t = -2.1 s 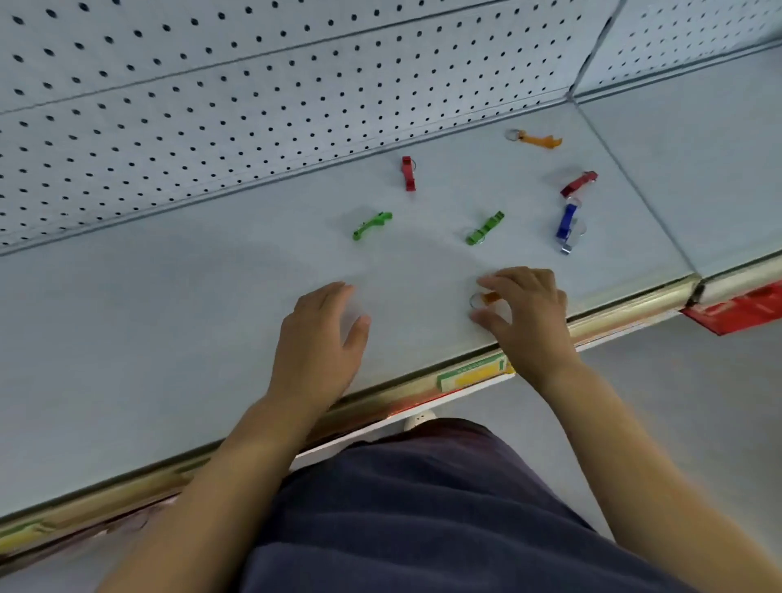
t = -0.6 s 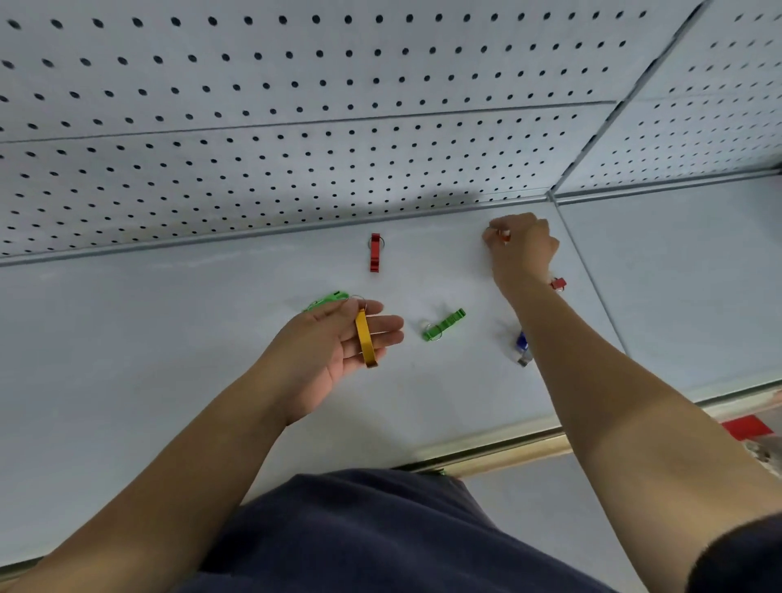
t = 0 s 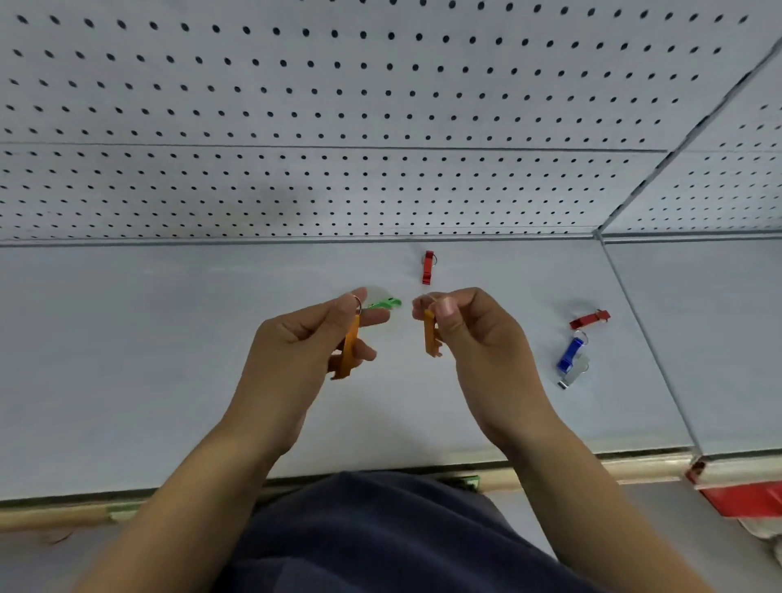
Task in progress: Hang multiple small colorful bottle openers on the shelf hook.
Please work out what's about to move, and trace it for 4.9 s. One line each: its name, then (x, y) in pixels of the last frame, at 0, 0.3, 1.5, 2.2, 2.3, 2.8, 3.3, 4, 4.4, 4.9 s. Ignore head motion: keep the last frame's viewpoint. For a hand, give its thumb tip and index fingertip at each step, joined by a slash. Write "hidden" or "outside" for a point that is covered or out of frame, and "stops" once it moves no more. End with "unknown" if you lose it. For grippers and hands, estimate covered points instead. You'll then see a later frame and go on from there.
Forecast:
orange keychain bottle opener: (348, 345) (213, 373) hidden hidden hidden outside outside outside outside outside
orange keychain bottle opener: (431, 333) (278, 363) hidden hidden hidden hidden outside outside outside outside
left hand: (354, 297)/(379, 290) (177, 321)/(224, 294) unknown
right hand: (442, 294)/(424, 309) (303, 318)/(298, 324) unknown

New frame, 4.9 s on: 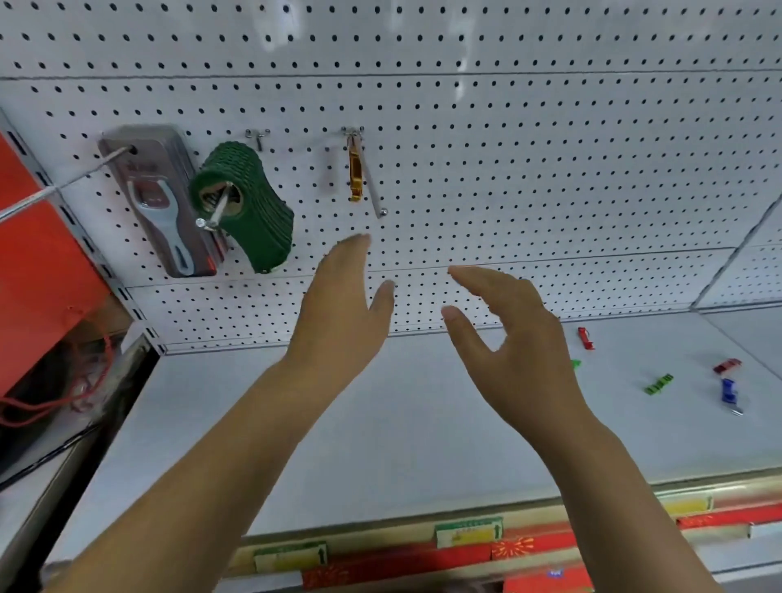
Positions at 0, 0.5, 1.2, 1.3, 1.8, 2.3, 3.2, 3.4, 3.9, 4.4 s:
green keychain bottle opener: (575, 363) (575, 363) (575, 363) (575, 363) (574, 364) (567, 398) (477, 401) (438, 402) (425, 310) (397, 264)
green keychain bottle opener: (659, 384) (659, 384) (659, 384) (659, 384) (656, 376) (649, 372) (504, 392) (490, 387) (457, 297) (436, 283)
left hand: (389, 279)/(368, 233) (495, 431)/(475, 396) (572, 377)/(553, 360) (567, 376)/(550, 360) (564, 369)/(564, 372) (575, 398)/(558, 406) (432, 377)/(440, 394) (420, 355)/(427, 371) (412, 246)/(420, 240) (373, 200)/(388, 204)
right hand: (448, 312)/(452, 271) (584, 434)/(586, 413) (664, 396)/(654, 372) (658, 395)/(644, 371) (646, 380)/(644, 372) (656, 371)/(648, 365) (516, 369)/(519, 372) (491, 347)/(492, 348) (474, 246)/(471, 243) (447, 228)/(443, 224)

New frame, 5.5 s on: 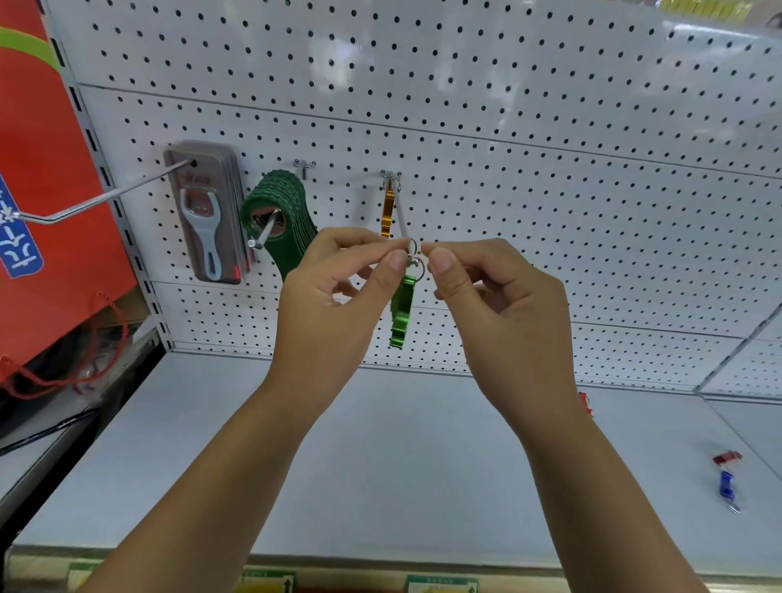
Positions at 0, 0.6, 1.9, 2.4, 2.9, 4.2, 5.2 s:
green keychain bottle opener: (397, 302) (385, 265) (390, 220) stops
green keychain bottle opener: (402, 314) (393, 272) (390, 216) stops
red keychain bottle opener: (585, 403) (585, 403) (585, 403) (585, 403) (585, 403) (600, 407) (628, 447)
red keychain bottle opener: (727, 457) (727, 457) (727, 457) (727, 457) hidden (684, 413) (656, 444)
left hand: (399, 257)/(407, 234) (398, 223)/(403, 218) (374, 209)/(379, 191) (459, 332)/(445, 297) (591, 402)/(576, 378) (599, 409)/(596, 404) (629, 444)/(618, 447)
right hand: (437, 255)/(423, 255) (417, 268)/(415, 269) (458, 262)/(455, 248) (551, 354)/(556, 325) (701, 439)/(698, 423) (693, 414)/(692, 419) (654, 437)/(654, 443)

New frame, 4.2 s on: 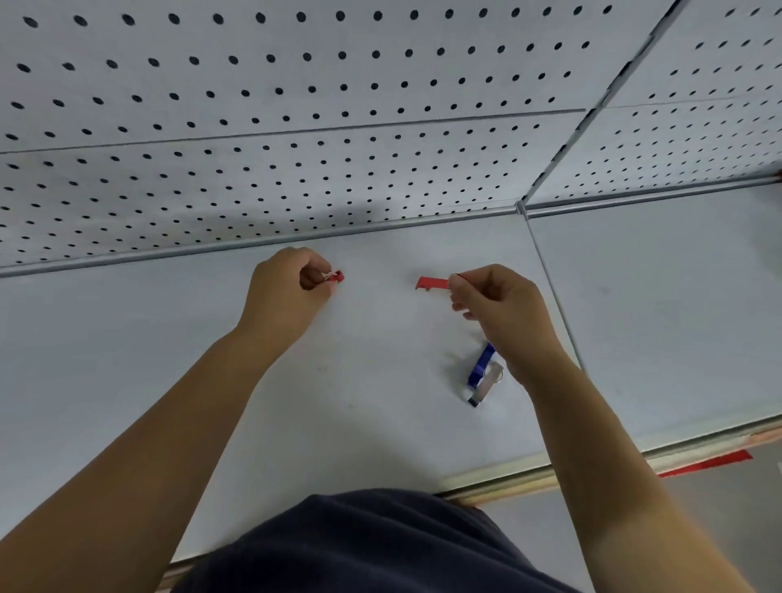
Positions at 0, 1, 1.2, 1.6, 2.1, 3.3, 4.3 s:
red keychain bottle opener: (335, 278) (174, 456) (31, 527) outside hidden hidden hidden
red keychain bottle opener: (434, 284) (196, 476) (53, 567) outside hidden hidden hidden
left hand: (331, 283)/(330, 274) (148, 477)/(141, 476) outside unknown
right hand: (453, 279)/(454, 285) (234, 431)/(237, 440) (111, 485)/(115, 496) outside unknown

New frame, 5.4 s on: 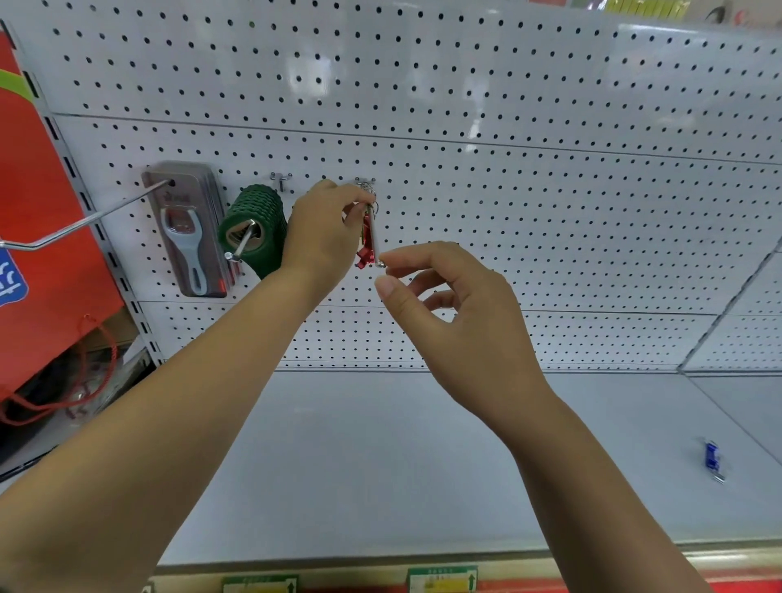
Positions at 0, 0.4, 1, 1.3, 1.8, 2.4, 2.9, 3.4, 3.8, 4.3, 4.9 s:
blue keychain bottle opener: (711, 456) (711, 456) (711, 456) (711, 456) (711, 456) (711, 456) (713, 449) (698, 472) (698, 481) (609, 456) (465, 404)
silver keychain bottle opener: (718, 472) (718, 472) (718, 472) (718, 472) (718, 472) (730, 473) outside outside (753, 455) (636, 456) (501, 391)
left hand: (360, 201)/(374, 196) (362, 204)/(371, 191) (437, 361)/(407, 318) (545, 434)/(512, 392) (705, 525)/(670, 486) (695, 470)/(683, 470) (720, 453)/(701, 443) (699, 446)/(698, 442) (681, 456)/(680, 459) (592, 428)/(599, 428) (443, 376)/(450, 368)
right hand: (383, 282)/(378, 265) (384, 289)/(380, 259) (517, 380)/(516, 341) (635, 457)/(630, 431) outside/(778, 496) (730, 482)/(731, 474) outside outside (744, 451)/(747, 450) (626, 448)/(622, 440) (497, 385)/(494, 384)

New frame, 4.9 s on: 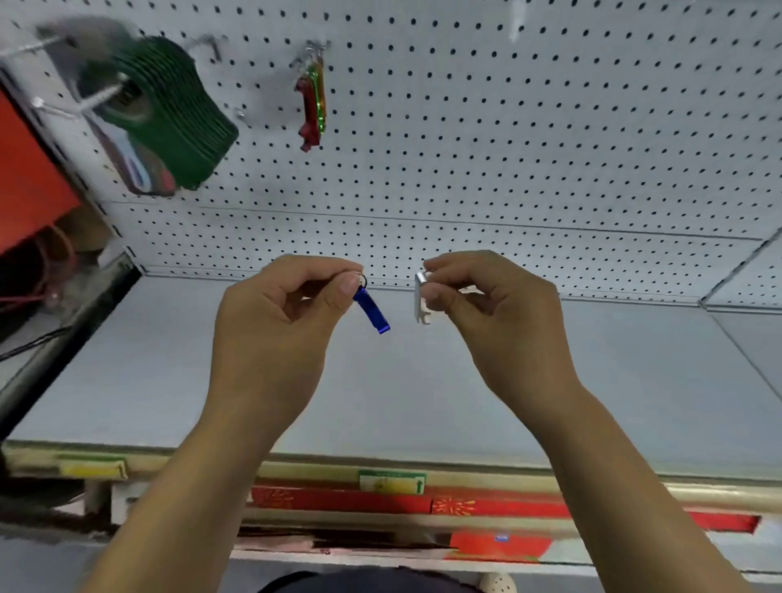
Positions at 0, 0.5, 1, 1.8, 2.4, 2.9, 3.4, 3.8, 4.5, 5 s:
blue keychain bottle opener: (373, 311) (269, 257) (161, 223) (248, 182) (256, 178) (278, 134) (286, 126) stops
silver keychain bottle opener: (422, 298) (339, 294) (249, 208) (283, 168) (283, 192) (295, 129) (303, 124) stops
left hand: (351, 278)/(359, 269) (227, 215)/(234, 197) (125, 139)/(122, 118) (210, 103)/(221, 88) (240, 104)/(252, 95) (270, 67)/(276, 70) (271, 65)/(290, 65) (218, 156)/(229, 139) outside outside
right hand: (429, 294)/(425, 292) (340, 244)/(327, 242) (227, 113)/(224, 103) (266, 96)/(244, 85) (234, 121)/(221, 107) (230, 130)/(222, 115) (230, 137)/(219, 112) (270, 158)/(281, 136) (120, 144)/(119, 77) (153, 108)/(154, 64)

